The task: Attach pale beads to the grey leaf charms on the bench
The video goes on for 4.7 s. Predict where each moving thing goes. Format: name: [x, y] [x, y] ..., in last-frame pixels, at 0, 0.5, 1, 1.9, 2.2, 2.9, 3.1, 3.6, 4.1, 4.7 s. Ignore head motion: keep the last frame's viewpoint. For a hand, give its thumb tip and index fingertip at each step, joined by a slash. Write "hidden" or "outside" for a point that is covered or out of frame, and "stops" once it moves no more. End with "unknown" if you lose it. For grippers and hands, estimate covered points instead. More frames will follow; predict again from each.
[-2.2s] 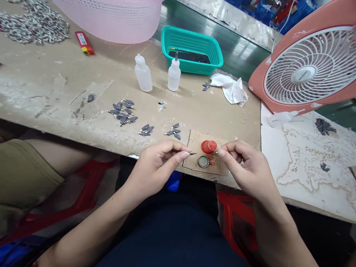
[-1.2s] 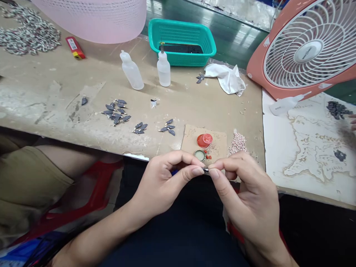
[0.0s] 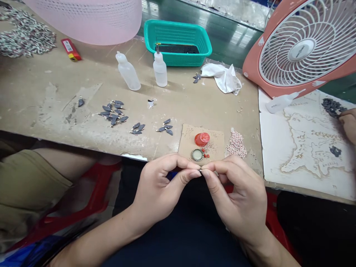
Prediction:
grey leaf charm: [200, 171] [198, 167] [171, 150] [127, 121] stops
pale bead: hidden hidden hidden hidden [238, 165] [217, 168] [212, 170] [213, 150] [203, 139] [203, 138]
left hand: [198, 170]/[199, 174] [193, 164]/[195, 167] [133, 123]/[132, 114] [186, 148]/[188, 147] [211, 168]/[214, 169] [211, 168]/[213, 174] [209, 167]/[210, 174] [170, 138]/[170, 134] [156, 131]/[159, 133] [154, 134]/[163, 138]
right hand: [206, 172]/[204, 173] [210, 167]/[207, 162] [240, 166]/[237, 165] [238, 161]/[236, 161] [240, 168]/[239, 167] [221, 173]/[219, 168] [215, 173]/[214, 168] [217, 154]/[214, 154] [209, 139]/[207, 142] [208, 139]/[207, 143]

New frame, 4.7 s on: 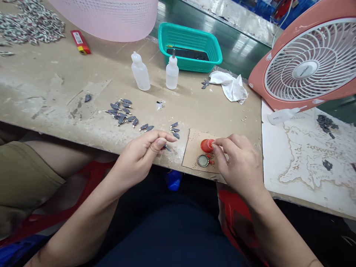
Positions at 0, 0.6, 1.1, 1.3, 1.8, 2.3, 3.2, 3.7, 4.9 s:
grey leaf charm: [166, 147] [178, 149] [185, 150] [191, 152] [226, 177] [227, 180] [222, 179] [221, 182] hidden
pale bead: [212, 145] [224, 149] [223, 159] [220, 161] [224, 177] [219, 177] [214, 178] hidden hidden
left hand: [168, 138]/[173, 142] [176, 145]/[179, 146] [182, 148]/[183, 144] [188, 151]/[190, 143] [215, 179]/[221, 174] [215, 180]/[219, 177] [211, 179]/[209, 172] [209, 180]/[208, 181] [180, 142]/[184, 137]
right hand: [217, 146]/[215, 149] [227, 148]/[224, 152] [226, 161]/[224, 160] [224, 165]/[223, 164] [228, 178]/[228, 178] [223, 181]/[223, 180] [218, 182]/[217, 182] [216, 184]/[213, 184] [242, 173]/[238, 170]

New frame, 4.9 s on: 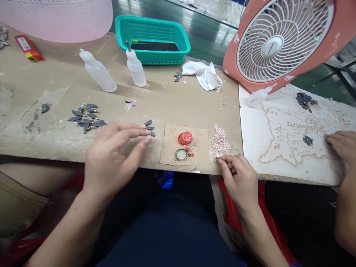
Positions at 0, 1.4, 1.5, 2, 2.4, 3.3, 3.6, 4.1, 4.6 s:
pale bead: hidden [190, 171] [188, 168] [187, 140] [187, 141] [185, 167] [181, 168] stops
left hand: [148, 142]/[151, 136] [185, 173]/[184, 175] [176, 164]/[176, 164] [150, 138]/[146, 142] [149, 141]/[150, 136] [176, 169]/[171, 167] [179, 171]/[174, 167] stops
right hand: [221, 162]/[219, 161] [193, 170]/[192, 175] [192, 165]/[192, 171] [191, 141]/[190, 144] [189, 141]/[190, 144] [190, 167]/[187, 171] [186, 170]/[181, 171] [186, 169]/[181, 168] [186, 169]/[183, 168]

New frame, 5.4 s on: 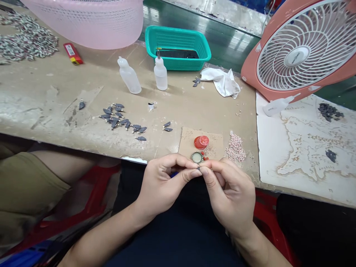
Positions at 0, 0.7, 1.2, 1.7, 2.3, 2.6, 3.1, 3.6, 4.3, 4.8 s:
grey leaf charm: [199, 168] [202, 172] [203, 175] [205, 177] [207, 177] [209, 175] [210, 170] [209, 170] hidden hidden
pale bead: hidden hidden [198, 173] [198, 175] [201, 176] [205, 174] [207, 167] [207, 167] hidden hidden
left hand: [202, 173]/[199, 172] [203, 169]/[198, 171] [208, 178]/[206, 175] [207, 179]/[206, 177] [210, 180]/[208, 180] [214, 185]/[209, 176] [219, 181]/[217, 170] [218, 179]/[216, 171] [138, 119]/[130, 113] [174, 141]/[174, 137]
right hand: [203, 169]/[199, 171] [208, 175]/[205, 176] [209, 179]/[207, 176] [209, 182]/[209, 175] [213, 179]/[211, 179] [213, 175]/[210, 177] [215, 167]/[211, 179] [213, 171]/[209, 179] [241, 165]/[239, 165] [238, 162]/[235, 162]

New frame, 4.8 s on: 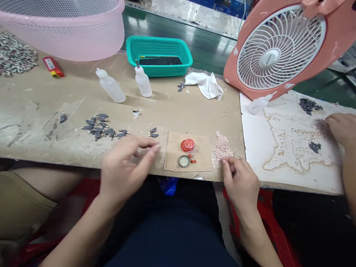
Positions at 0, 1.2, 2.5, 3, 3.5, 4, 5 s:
grey leaf charm: [154, 136] [154, 136] [147, 144] [167, 163] [172, 164] [168, 161] [185, 177]
pale bead: hidden [199, 174] [188, 147] [196, 160] [191, 149] [187, 148] [190, 174]
left hand: [156, 149]/[156, 145] [175, 154]/[174, 161] [144, 146]/[149, 144] [167, 168]/[164, 165] [169, 167]/[169, 166] [166, 164]/[165, 165] [181, 177]/[180, 180]
right hand: [225, 163]/[223, 163] [202, 175]/[200, 177] [191, 148]/[193, 151] [198, 156]/[197, 163] [195, 150]/[195, 154] [191, 148]/[191, 150] [194, 174]/[192, 180]

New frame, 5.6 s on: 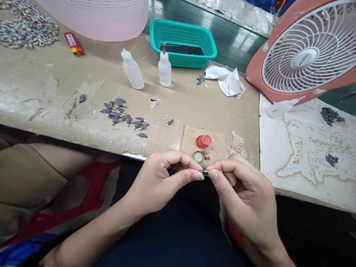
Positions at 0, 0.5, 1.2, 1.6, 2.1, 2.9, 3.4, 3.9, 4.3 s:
grey leaf charm: [204, 173] [204, 173] [201, 165] [204, 172] [212, 181] [210, 181] [207, 182] [206, 181] [210, 179]
pale bead: hidden hidden hidden [229, 171] [215, 179] [211, 179] [208, 180] hidden hidden
left hand: [205, 173]/[202, 175] [204, 172]/[202, 175] [198, 166]/[195, 167] [204, 172]/[199, 174] [212, 181]/[207, 183] [210, 180]/[206, 183] [205, 180]/[204, 186] [205, 180]/[203, 185] [208, 180]/[206, 182]
right hand: [211, 173]/[210, 177] [210, 173]/[208, 179] [224, 166]/[224, 169] [231, 172]/[230, 177] [219, 180]/[218, 184] [216, 179]/[214, 186] [213, 180]/[212, 189] [211, 179]/[207, 185] [215, 182]/[212, 178]

